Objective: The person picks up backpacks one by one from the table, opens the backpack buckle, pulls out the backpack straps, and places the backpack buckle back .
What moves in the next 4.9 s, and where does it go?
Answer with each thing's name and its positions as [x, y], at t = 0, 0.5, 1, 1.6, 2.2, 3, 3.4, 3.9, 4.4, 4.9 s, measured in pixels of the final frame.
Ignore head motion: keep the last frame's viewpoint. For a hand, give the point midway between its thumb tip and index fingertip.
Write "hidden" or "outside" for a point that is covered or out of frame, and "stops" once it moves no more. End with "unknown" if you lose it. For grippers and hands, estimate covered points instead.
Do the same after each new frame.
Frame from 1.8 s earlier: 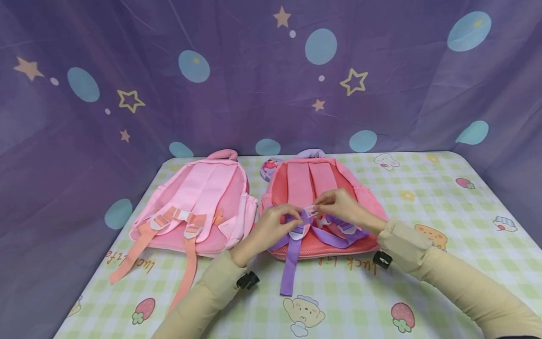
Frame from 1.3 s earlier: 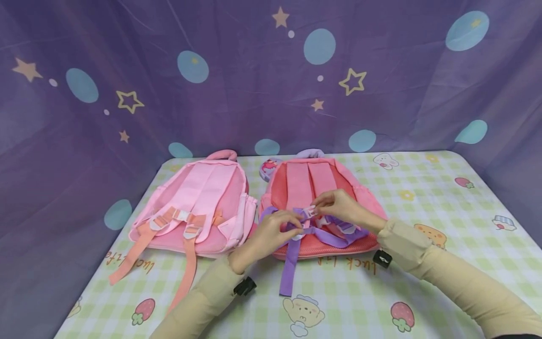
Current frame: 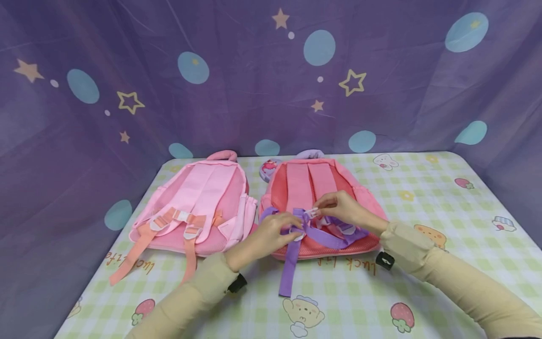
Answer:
left hand: [295, 232] [294, 218] [296, 211] [300, 211] [300, 211] [299, 210] [300, 211] [306, 219] stops
right hand: [308, 210] [309, 211] [309, 212] [309, 212] [310, 212] [312, 216] [314, 221] stops

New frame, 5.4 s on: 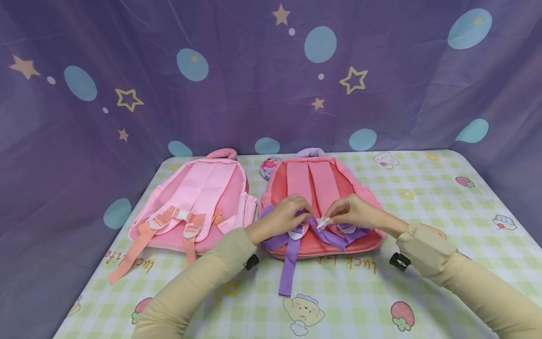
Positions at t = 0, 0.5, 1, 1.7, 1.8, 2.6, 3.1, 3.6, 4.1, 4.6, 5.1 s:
left hand: [305, 214] [302, 212] [299, 212] [296, 210] [295, 210] [294, 210] [295, 212] [297, 217] [297, 221] [287, 226] [280, 232]
right hand: [320, 221] [321, 223] [323, 225] [325, 228] [325, 228] [327, 231] [331, 234] [332, 235] [339, 230] [348, 222] [347, 225]

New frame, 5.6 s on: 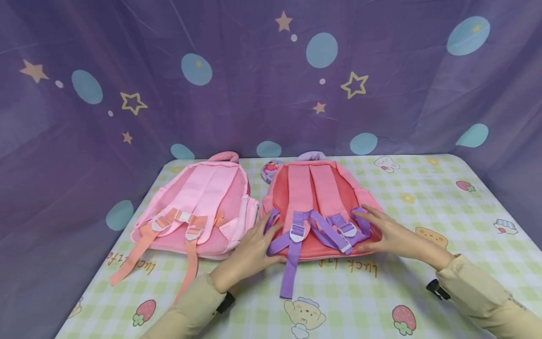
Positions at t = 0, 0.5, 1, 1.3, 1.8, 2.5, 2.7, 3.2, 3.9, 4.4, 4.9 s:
coral backpack with purple straps: [321, 208] [321, 208] [325, 208] [337, 208] [353, 209] [377, 207] [382, 206] [399, 205] [420, 204] [429, 204] [428, 204]
left hand: [279, 241] [280, 242] [286, 242] [296, 242] [313, 242] [339, 240] [345, 240] [361, 239] [384, 236] [394, 235] [385, 238]
right hand: [348, 231] [350, 234] [355, 236] [365, 237] [385, 238] [413, 238] [419, 238] [437, 235] [462, 234] unknown

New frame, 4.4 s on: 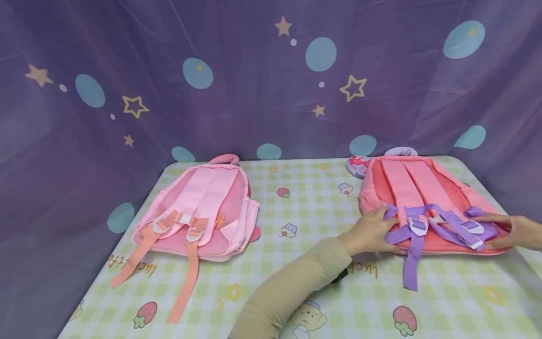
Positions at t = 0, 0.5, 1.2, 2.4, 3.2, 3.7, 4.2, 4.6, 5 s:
left hand: [394, 236] [385, 239] [347, 235] [259, 231] [220, 232] [198, 233] [181, 232] [166, 231] [160, 231]

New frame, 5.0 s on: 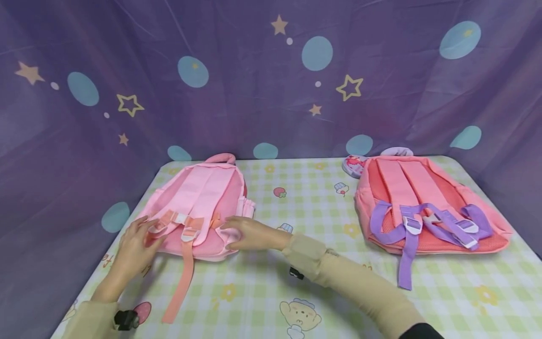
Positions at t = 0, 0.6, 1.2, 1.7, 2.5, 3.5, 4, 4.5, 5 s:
light pink backpack with orange straps: [196, 210] [197, 210] [199, 210] [207, 211] [229, 210] [253, 207] [264, 206] [275, 205] [285, 204]
left hand: [154, 231] [153, 231] [155, 232] [165, 234] [187, 234] [214, 232] [226, 234] [240, 236] [251, 240]
right hand: [217, 239] [217, 239] [219, 241] [230, 242] [252, 241] [281, 238] [297, 236] [311, 235] [325, 231]

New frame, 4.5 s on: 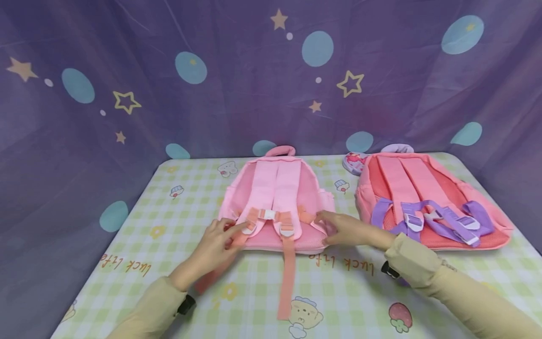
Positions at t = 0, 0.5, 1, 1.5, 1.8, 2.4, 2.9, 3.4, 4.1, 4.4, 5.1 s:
light pink backpack with orange straps: [276, 203] [286, 203] [293, 203] stops
left hand: [241, 235] [252, 239] [262, 242] [262, 241] [262, 233] [275, 217] [280, 213] stops
right hand: [312, 233] [326, 229] [336, 228] [338, 226] [330, 221] [303, 214] [293, 214] [289, 214] stops

